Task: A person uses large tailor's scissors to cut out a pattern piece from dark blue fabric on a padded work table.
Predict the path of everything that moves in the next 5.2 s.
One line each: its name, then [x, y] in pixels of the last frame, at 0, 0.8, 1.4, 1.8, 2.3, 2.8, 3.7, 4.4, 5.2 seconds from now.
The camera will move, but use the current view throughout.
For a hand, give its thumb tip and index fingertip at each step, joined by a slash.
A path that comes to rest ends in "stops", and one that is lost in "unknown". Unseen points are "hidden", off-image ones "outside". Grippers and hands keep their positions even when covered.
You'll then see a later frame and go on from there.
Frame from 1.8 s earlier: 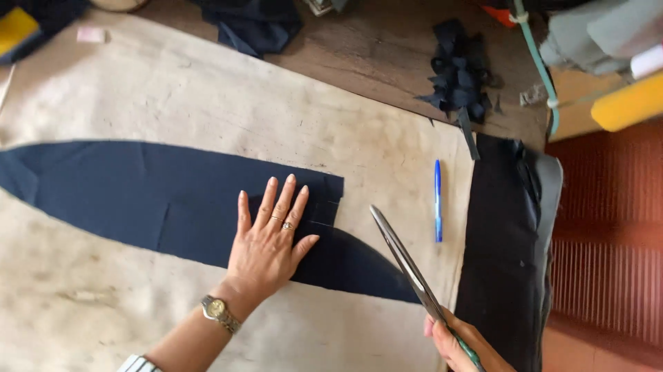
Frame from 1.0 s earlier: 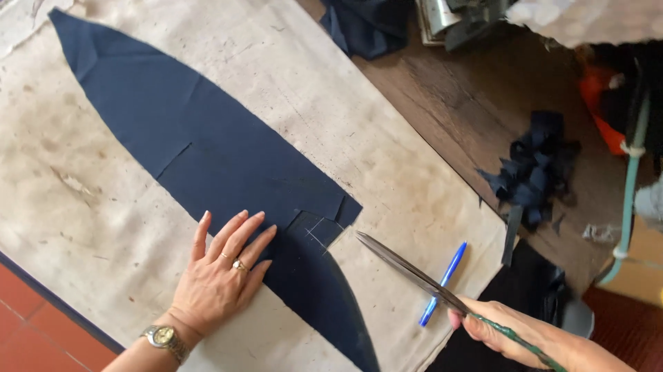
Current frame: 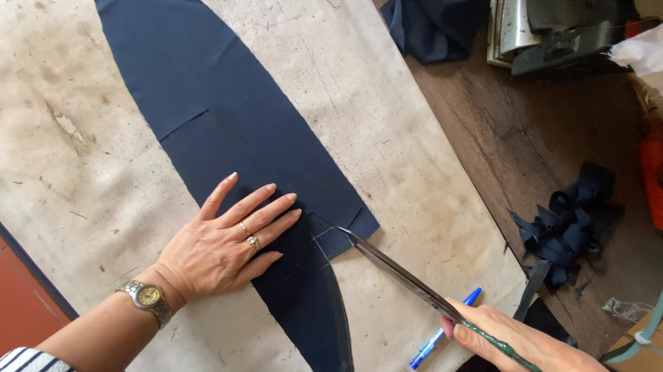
large tailor's scissors with green handles: [435, 301] [437, 297] [436, 295] [433, 295] [432, 294] [426, 288] [415, 281] [413, 275] [407, 275]
right hand: [481, 351]/[452, 306] [496, 365]/[456, 320] [500, 363]/[452, 313] outside/[451, 305] [502, 368]/[449, 306] [455, 345]/[433, 286] [465, 366]/[428, 283] [440, 325]/[420, 271] outside/[418, 294]

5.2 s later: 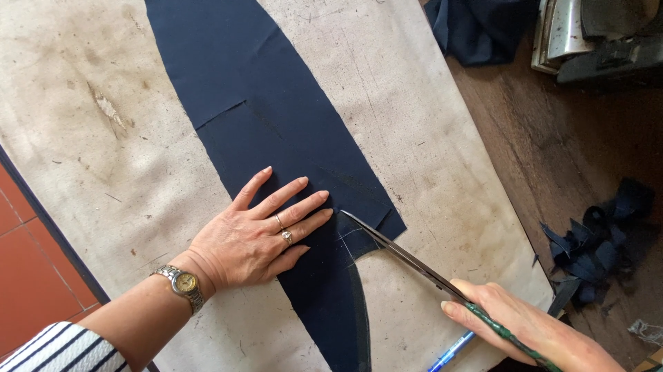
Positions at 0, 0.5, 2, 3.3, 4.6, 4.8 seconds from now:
large tailor's scissors with green handles: [440, 282] [452, 317] [351, 369] [307, 335] [308, 344] [306, 335]
left hand: [307, 250]/[332, 210] [311, 249]/[336, 212] [285, 245]/[322, 227] [311, 233]/[352, 207] stops
right hand: outside/[449, 302] [471, 360]/[474, 314] outside [315, 363]/[259, 351] outside/[258, 361] [300, 362]/[258, 351]

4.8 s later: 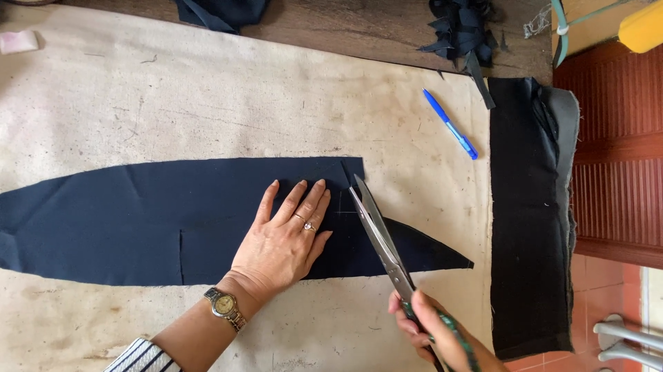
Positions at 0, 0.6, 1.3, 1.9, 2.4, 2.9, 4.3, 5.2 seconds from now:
large tailor's scissors with green handles: [400, 277] [381, 266] [378, 261] [379, 262] [377, 255] [376, 254] hidden [476, 184]
left hand: [331, 233]/[330, 192] [332, 233]/[330, 191] [331, 233]/[330, 190] [332, 232]/[331, 188] [333, 231]/[330, 189] [333, 232]/[331, 189] [461, 86]/[467, 51] [335, 324]/[327, 302]
right hand: [415, 292]/[390, 316] [382, 282]/[375, 305] [375, 283]/[364, 285] [378, 282]/[375, 284] [371, 270]/[364, 280] [370, 270]/[364, 283] unknown

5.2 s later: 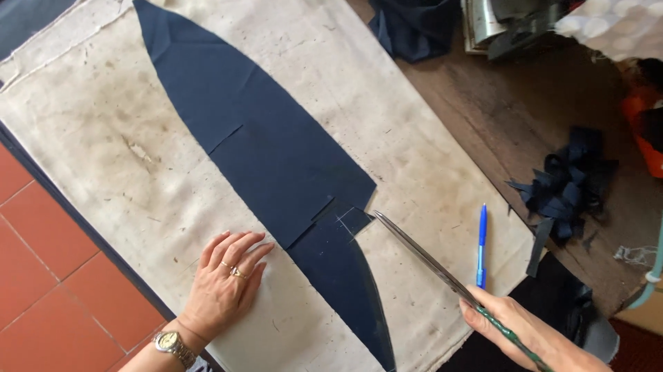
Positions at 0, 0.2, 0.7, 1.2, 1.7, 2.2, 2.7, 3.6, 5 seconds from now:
large tailor's scissors with green handles: [457, 287] [441, 294] [395, 349] [370, 358] [379, 324] hidden hidden [342, 303] [329, 289]
left hand: [260, 263]/[272, 244] [255, 257]/[266, 239] [271, 281]/[294, 263] [279, 264]/[285, 256] [272, 264]/[276, 253] [268, 260]/[283, 242] [262, 259]/[272, 239] [278, 240]/[279, 251] [273, 245]/[275, 256]
right hand: [468, 320]/[460, 311] [449, 333]/[427, 305] outside outside [399, 351]/outside unknown

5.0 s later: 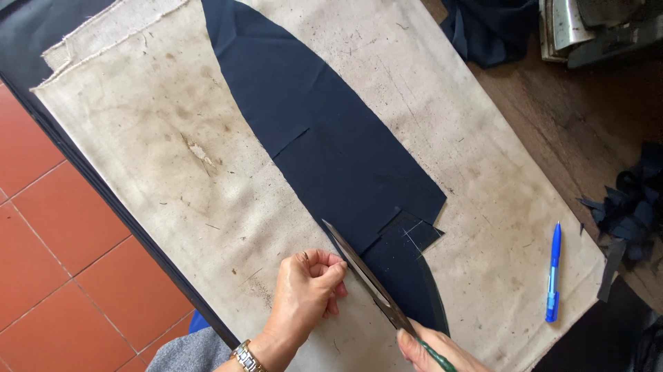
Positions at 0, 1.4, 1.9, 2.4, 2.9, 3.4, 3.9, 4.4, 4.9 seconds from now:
large tailor's scissors with green handles: [392, 310] [364, 279] [352, 269] [346, 262] [345, 238] [343, 238] [450, 313] outside [438, 352]
narrow dark blue fabric strip: [334, 248] [302, 208] [300, 206] [300, 204] [301, 204] [300, 203] [357, 209] outside hidden
left hand: [343, 262]/[346, 275] [298, 207]/[295, 211] [296, 195]/[298, 207] [294, 196]/[297, 207] [296, 196]/[298, 209] [295, 195]/[297, 206] [360, 221]/[356, 228] outside [321, 276]/[348, 255]
right hand: [395, 321]/[379, 326] [367, 294]/[378, 331] [348, 281]/[362, 320] [342, 277]/[358, 312] [342, 248]/[353, 254] [354, 314]/[336, 254] [453, 336]/[449, 368] outside outside

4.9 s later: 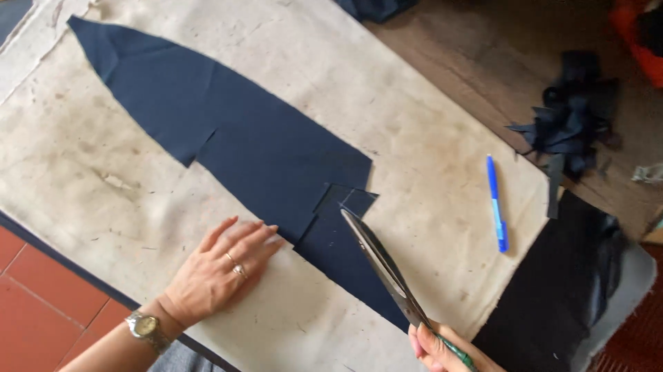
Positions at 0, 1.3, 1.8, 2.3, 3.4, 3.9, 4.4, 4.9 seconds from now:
large tailor's scissors with green handles: [409, 305] [402, 282] [403, 284] [404, 285] [474, 235] [472, 242] [440, 321] [365, 344]
left hand: [263, 264]/[281, 237] [276, 256]/[293, 228] [276, 257]/[294, 228] [277, 255]/[294, 227] [310, 217]/[323, 191] [310, 218]/[322, 192] [283, 244]/[289, 233] [272, 225]/[288, 223]
right hand: [425, 325]/[420, 356] [406, 305]/[408, 315] [404, 306]/[416, 316] [404, 308]/[415, 317] [539, 266]/[494, 248] [497, 268]/[481, 252] [463, 342]/[447, 370] unknown

